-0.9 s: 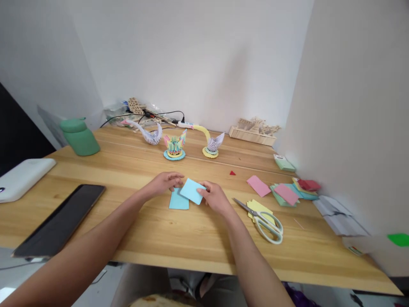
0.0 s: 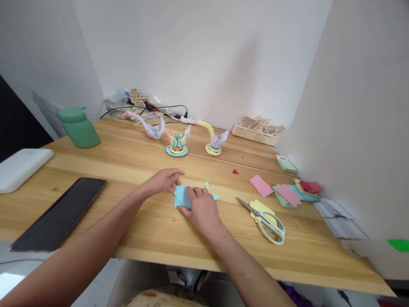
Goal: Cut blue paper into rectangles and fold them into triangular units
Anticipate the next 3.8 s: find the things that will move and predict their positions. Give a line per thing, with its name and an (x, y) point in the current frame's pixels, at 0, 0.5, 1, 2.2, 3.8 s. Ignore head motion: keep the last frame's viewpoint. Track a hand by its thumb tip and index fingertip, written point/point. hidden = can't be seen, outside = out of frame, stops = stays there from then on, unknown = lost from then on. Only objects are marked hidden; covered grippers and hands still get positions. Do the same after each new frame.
stack of blue paper: (180, 200) (183, 204) (183, 203) (193, 197) (187, 204)
left hand: (180, 178)/(184, 176) (185, 183)/(186, 186) (150, 149)/(134, 131) (191, 175)/(198, 170) (103, 184)/(77, 155)
right hand: (179, 207)/(187, 190) (188, 209)/(193, 199) (188, 211)/(192, 197) (200, 201)/(194, 190) (196, 204)/(187, 195)

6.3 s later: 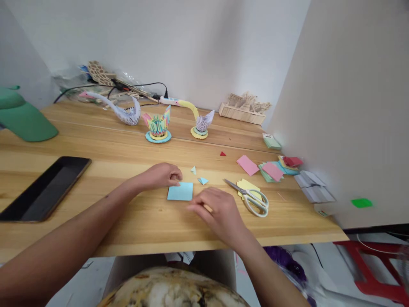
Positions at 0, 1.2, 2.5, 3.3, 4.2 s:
blue paper sheet: hidden (185, 184) (186, 162) (185, 169) (188, 169)
left hand: (178, 184)/(181, 182) (181, 166)/(184, 172) (181, 154)/(175, 168) (185, 164)/(189, 166) (187, 164)/(192, 173)

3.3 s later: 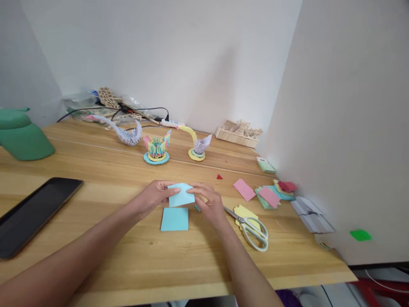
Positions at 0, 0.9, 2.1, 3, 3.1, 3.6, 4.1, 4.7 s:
blue paper sheet: (181, 194) (184, 195) (185, 193) (189, 191) (189, 190) (184, 187) (183, 186) (184, 192)
left hand: (182, 190)/(186, 191) (184, 191)/(188, 199) (186, 192)/(182, 197) (188, 195)/(183, 202) (187, 193)/(182, 200) (177, 179)/(174, 190) (183, 188)/(179, 196) (184, 192)/(177, 200)
right hand: (195, 196)/(186, 193) (194, 192)/(196, 193) (196, 189)/(193, 187) (191, 194)/(192, 184) (192, 194)/(192, 184) (188, 197)/(188, 183) (189, 196)/(190, 181) (195, 196)/(183, 199)

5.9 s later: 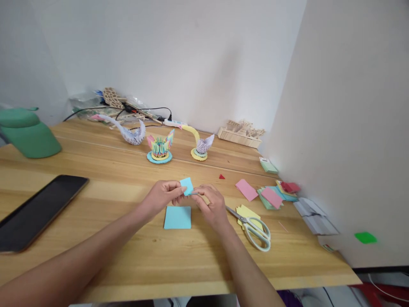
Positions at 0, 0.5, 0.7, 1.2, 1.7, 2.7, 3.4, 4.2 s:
blue paper sheet: (187, 186) (190, 194) (191, 195) (194, 193) (193, 193) (192, 194) (191, 198) (192, 197)
left hand: (188, 189)/(182, 198) (186, 200)/(186, 209) (187, 200)/(187, 210) (193, 196)/(191, 205) (193, 196)/(188, 202) (194, 200)/(189, 204) (190, 203)/(185, 210) (193, 200)/(185, 210)
right hand: (194, 195)/(191, 196) (195, 194)/(195, 197) (195, 194)/(196, 198) (196, 192)/(194, 188) (195, 193)/(193, 189) (199, 191)/(196, 191) (192, 196)/(192, 198) (196, 193)/(196, 201)

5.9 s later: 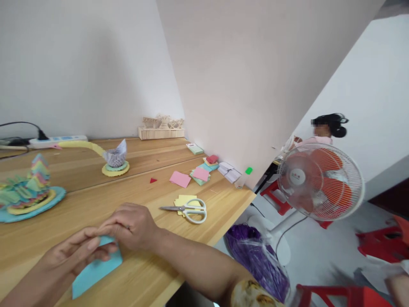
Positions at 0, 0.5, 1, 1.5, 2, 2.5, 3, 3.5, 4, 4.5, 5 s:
blue paper sheet: hidden (91, 225) (91, 223) (85, 227) (90, 222) (91, 227) (93, 227) (91, 230) (98, 222) (104, 230) (95, 239)
right hand: (101, 229)/(96, 229) (104, 226)/(89, 217) (108, 224)/(101, 232) (109, 225)/(89, 235) (114, 221)/(94, 231) (107, 221)/(111, 224) (107, 221)/(115, 222) (106, 223)/(111, 212) (98, 232)/(102, 206) (105, 226)/(108, 226) (111, 224)/(100, 230)

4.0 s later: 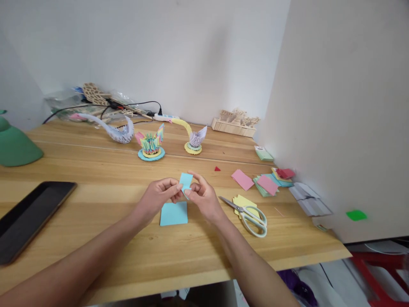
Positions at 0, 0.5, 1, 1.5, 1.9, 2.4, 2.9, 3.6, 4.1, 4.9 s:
blue paper sheet: (185, 183) (187, 191) (182, 195) (181, 193) (182, 195) (181, 195) (182, 193) (187, 193) (183, 181) (186, 188)
right hand: (185, 191)/(188, 172) (188, 189)/(189, 190) (193, 190)/(185, 190) (193, 191)/(183, 191) (190, 190)/(185, 189) (194, 192)/(183, 193) (195, 189)/(184, 186) (190, 188)/(190, 193) (188, 189)/(190, 184) (191, 186)/(193, 194)

